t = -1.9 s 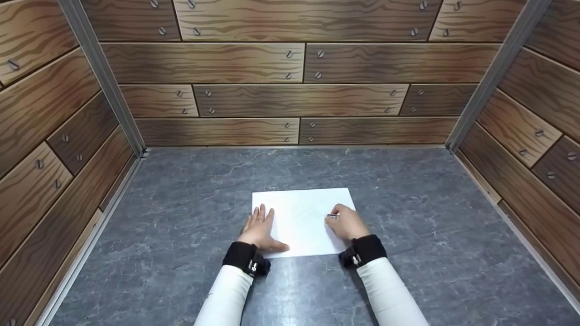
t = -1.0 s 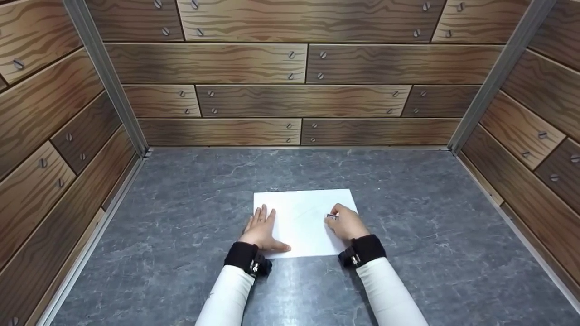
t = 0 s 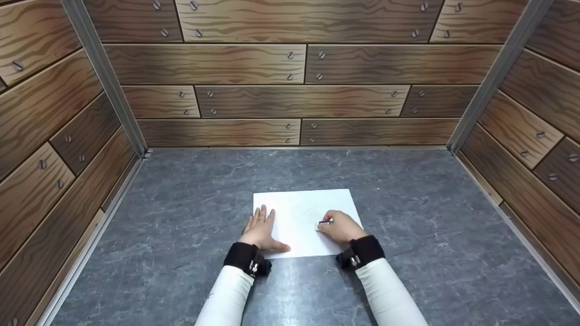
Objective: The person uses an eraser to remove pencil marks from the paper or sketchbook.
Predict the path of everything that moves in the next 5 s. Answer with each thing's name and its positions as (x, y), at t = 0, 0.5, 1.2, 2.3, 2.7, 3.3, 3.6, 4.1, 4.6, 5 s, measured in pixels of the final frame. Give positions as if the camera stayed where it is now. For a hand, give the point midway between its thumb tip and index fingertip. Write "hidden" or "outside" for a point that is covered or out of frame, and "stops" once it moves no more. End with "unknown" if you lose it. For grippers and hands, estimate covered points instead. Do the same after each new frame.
small white eraser with blue sleeve: (324, 224) (322, 226) (310, 229) (311, 230) (311, 230) (318, 225) stops
right hand: (330, 227) (327, 232) (319, 232) (316, 234) (318, 234) (320, 231) (320, 231) (326, 227) stops

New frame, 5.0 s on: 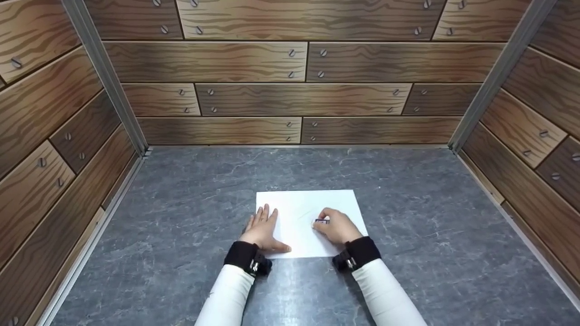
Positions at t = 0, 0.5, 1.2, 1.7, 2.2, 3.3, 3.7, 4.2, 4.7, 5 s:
small white eraser with blue sleeve: (321, 221) (321, 222) (329, 218) (323, 220) (332, 215) (324, 219) (331, 215) (342, 211) (326, 217) (333, 214)
right hand: (327, 226) (327, 226) (330, 223) (327, 225) (336, 220) (328, 224) (335, 220) (343, 215) (330, 222) (339, 218)

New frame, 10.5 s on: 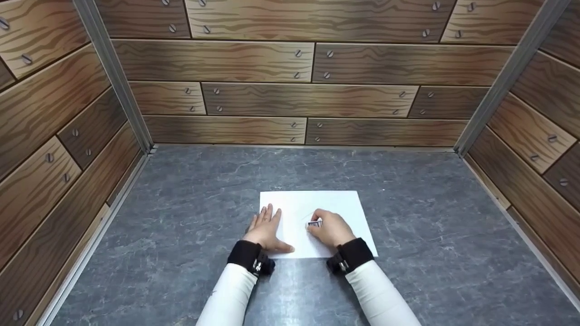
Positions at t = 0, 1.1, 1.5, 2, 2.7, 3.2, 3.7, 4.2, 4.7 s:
small white eraser with blue sleeve: (314, 225) (307, 230) (312, 227) (310, 230) (319, 222) stops

